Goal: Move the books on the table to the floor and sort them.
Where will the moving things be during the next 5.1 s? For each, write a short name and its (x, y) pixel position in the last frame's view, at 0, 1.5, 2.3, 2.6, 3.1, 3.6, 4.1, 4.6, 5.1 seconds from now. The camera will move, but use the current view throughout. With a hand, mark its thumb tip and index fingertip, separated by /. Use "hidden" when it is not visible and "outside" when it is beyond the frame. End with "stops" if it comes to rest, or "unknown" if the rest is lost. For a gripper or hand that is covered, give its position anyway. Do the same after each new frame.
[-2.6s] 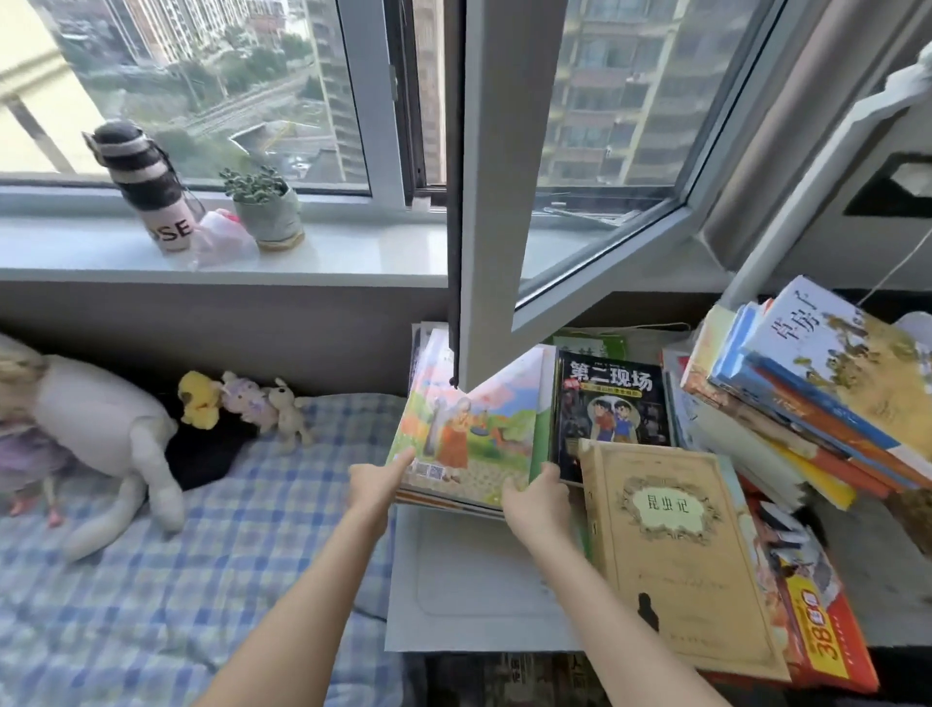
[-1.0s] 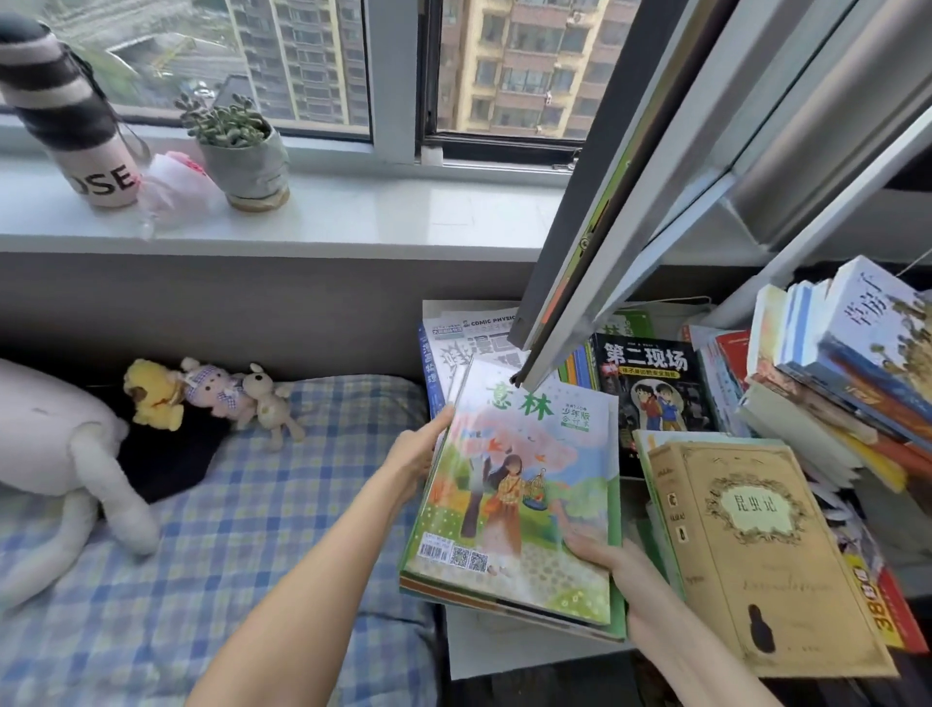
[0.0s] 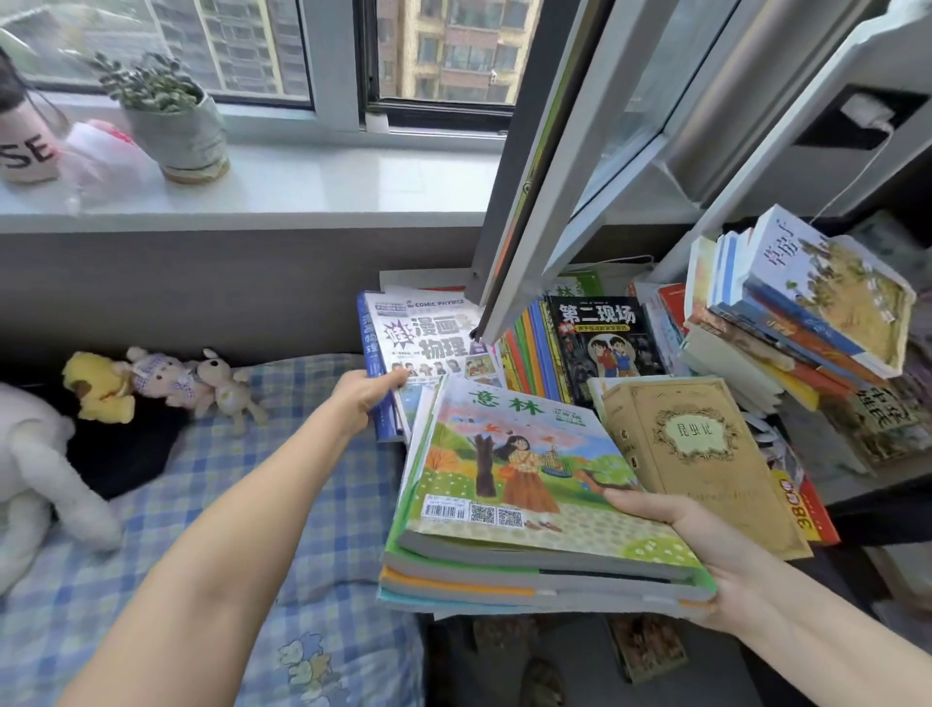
pastel Yilin magazine with girl on cover: (532, 474) outside outside outside outside outside outside outside (666, 706)
stack of workbooks with green English cover: (539, 586) outside outside outside (606, 694) (605, 694) outside outside outside
blue Comic Physics box set: (376, 364) outside outside outside outside outside outside stops
white Comic Physics volume 6 books: (434, 343) outside outside outside outside outside outside stops
left hand: (410, 375)/(399, 382) outside outside outside outside outside outside outside outside
right hand: (603, 529)/(560, 514) outside outside outside outside outside outside outside outside

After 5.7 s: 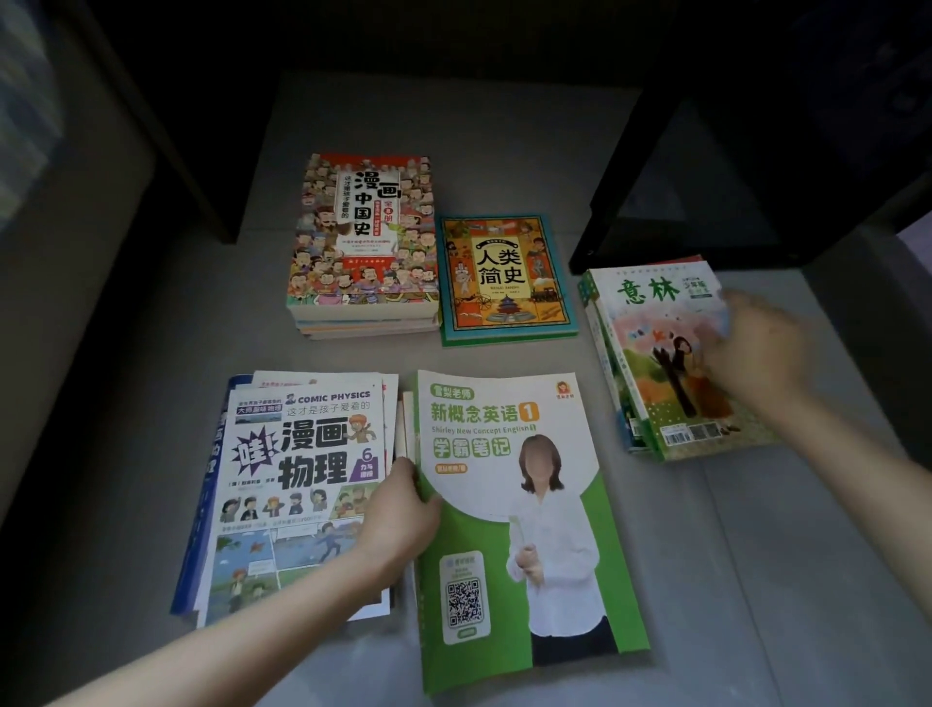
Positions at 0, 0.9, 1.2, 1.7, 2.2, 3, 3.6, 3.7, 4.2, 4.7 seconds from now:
stack of workbooks with green English cover: (521, 518) (570, 524) (529, 519) (524, 515) (549, 515) (528, 492) (597, 381) (591, 393) (545, 448) (534, 439)
left hand: (441, 479)/(429, 470) (423, 533)/(422, 488) (421, 545)/(428, 540) (418, 593)/(427, 572) (472, 638)/(523, 576) (495, 467)/(464, 433) (465, 422)/(447, 358) (481, 416)/(462, 356) (490, 409)/(474, 399) (461, 413)/(472, 406)
right hand: (704, 325)/(724, 305) (629, 513)/(638, 503) (610, 546)/(608, 525) (441, 582)/(489, 509) (498, 583)/(520, 491) (567, 496)/(595, 447) (633, 413)/(651, 368) (613, 415)/(633, 381) (581, 398)/(594, 361) (564, 387)/(590, 383)

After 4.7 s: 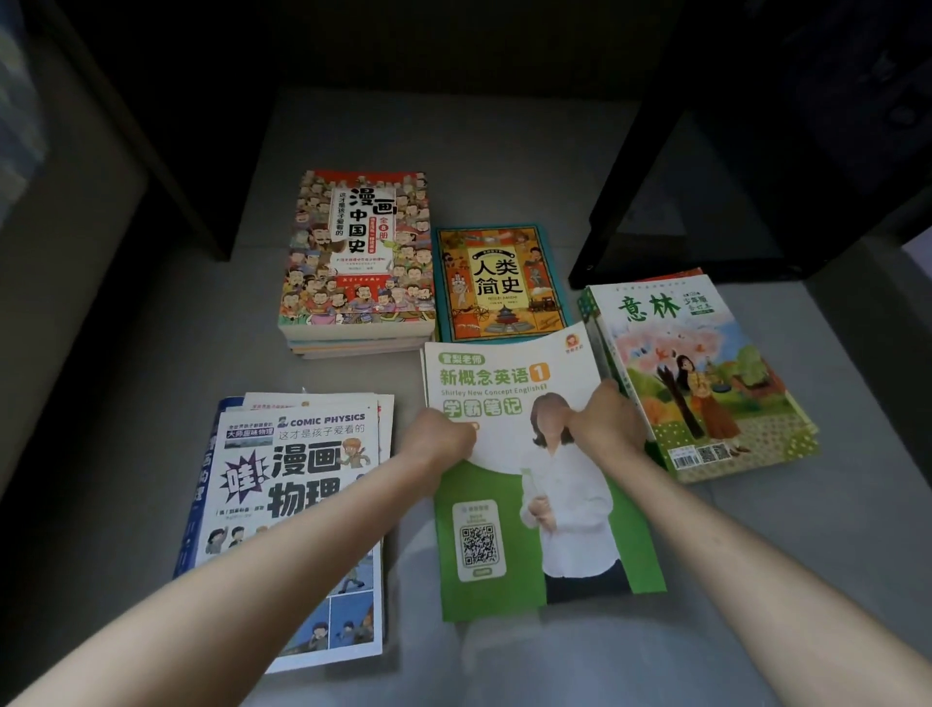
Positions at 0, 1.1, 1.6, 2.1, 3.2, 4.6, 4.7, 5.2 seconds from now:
stack of workbooks with green English cover: (536, 466) (513, 608) stops
blue Comic Physics box set: (204, 488) (181, 481) (251, 518) (267, 517) (238, 479) (314, 435) (321, 438) (365, 315)
white Comic Physics volume 6 books: (291, 525) (321, 529) (411, 496) (445, 504) (481, 508) (533, 470) stops
left hand: (460, 436)/(471, 429) (241, 519)/(247, 500) (257, 559)/(222, 501) (314, 612)/(252, 500) (313, 557)/(269, 496) (270, 461)/(247, 433) (269, 470)/(254, 439) (310, 292)/(306, 307)
right hand: (565, 408)/(593, 403) (376, 526)/(397, 482) (458, 489)/(444, 468) (494, 501)/(481, 476) (527, 500)/(510, 472) (375, 457)/(374, 413) (376, 465)/(369, 432) (435, 319)/(444, 301)

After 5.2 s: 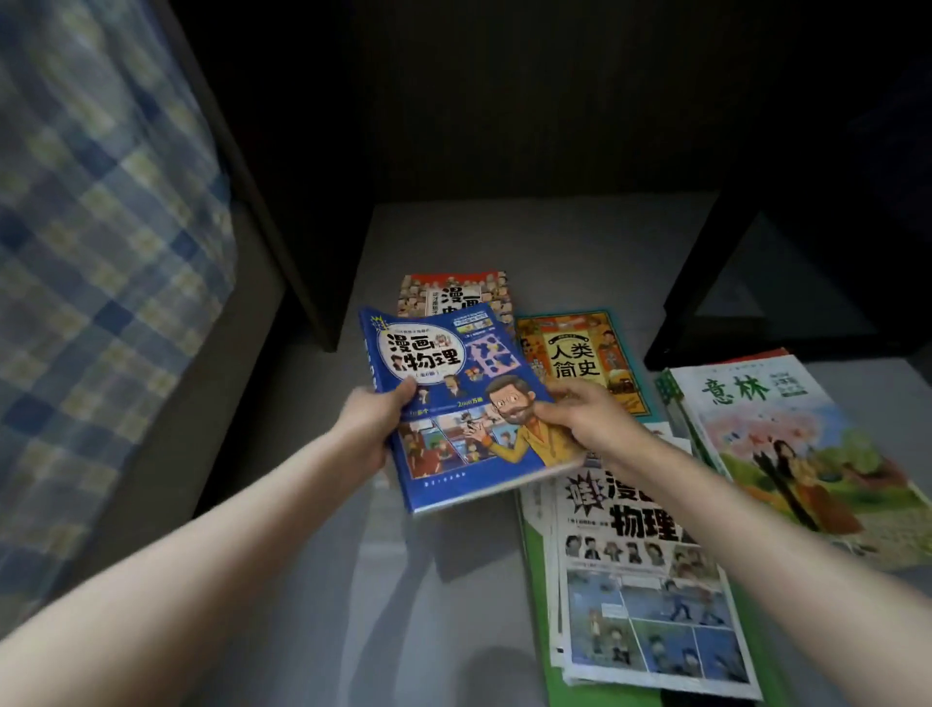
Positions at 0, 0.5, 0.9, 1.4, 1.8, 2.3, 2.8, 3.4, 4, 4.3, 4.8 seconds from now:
white Comic Physics volume 6 books: (648, 561) (645, 546) (651, 554) (660, 565) (704, 567) (754, 512) (662, 565) (606, 687) (571, 672) (573, 633) (595, 620)
left hand: (420, 382)/(414, 394) (418, 399)/(370, 385) (539, 596)/(545, 603) (581, 597)/(572, 600) (612, 567)/(599, 534) (642, 494)/(629, 450) (573, 513)/(567, 487) (454, 495)/(426, 455) (451, 482)/(417, 463) (448, 480)/(416, 466) (447, 485)/(419, 452)
right hand: (529, 405)/(535, 387) (695, 599)/(737, 603) (688, 606)/(714, 607) (698, 631)/(723, 617) (737, 653)/(728, 595) (749, 529)/(730, 478) (759, 635)/(703, 572) (680, 668)/(649, 633) (646, 637)/(616, 609) (643, 608)/(618, 584) (708, 657)/(640, 587)

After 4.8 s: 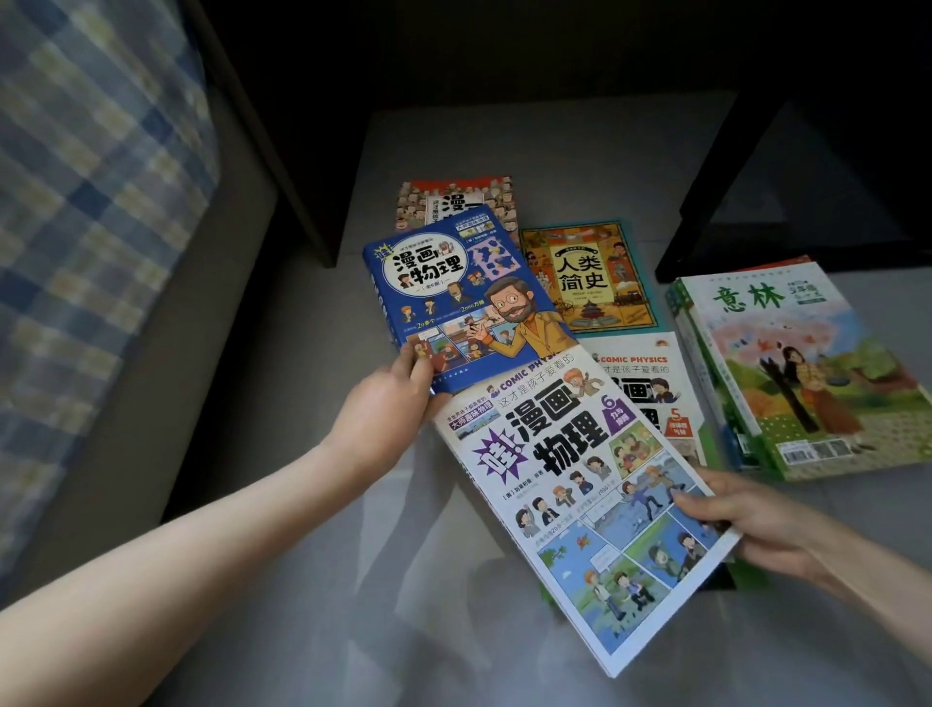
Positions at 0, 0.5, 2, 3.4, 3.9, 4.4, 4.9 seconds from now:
white Comic Physics volume 6 books: (585, 496) (585, 492) (549, 450) (511, 377) (510, 380) (511, 377) (473, 385)
white Comic Physics volume 5 book: (652, 401) (652, 401) (652, 401) (640, 452) (673, 563) (705, 584) (613, 499)
left hand: (447, 388)/(419, 358) (395, 432)/(397, 386) (423, 347)/(439, 377) (455, 396)/(434, 385) (453, 386)/(395, 341) (468, 372)/(446, 354) (466, 359)/(448, 343)
right hand: (694, 531)/(634, 482) (693, 536)/(632, 489) (608, 449)/(591, 438) (672, 521)/(692, 512) (722, 611)/(725, 616) (820, 588)/(748, 533) (671, 473)/(653, 458)

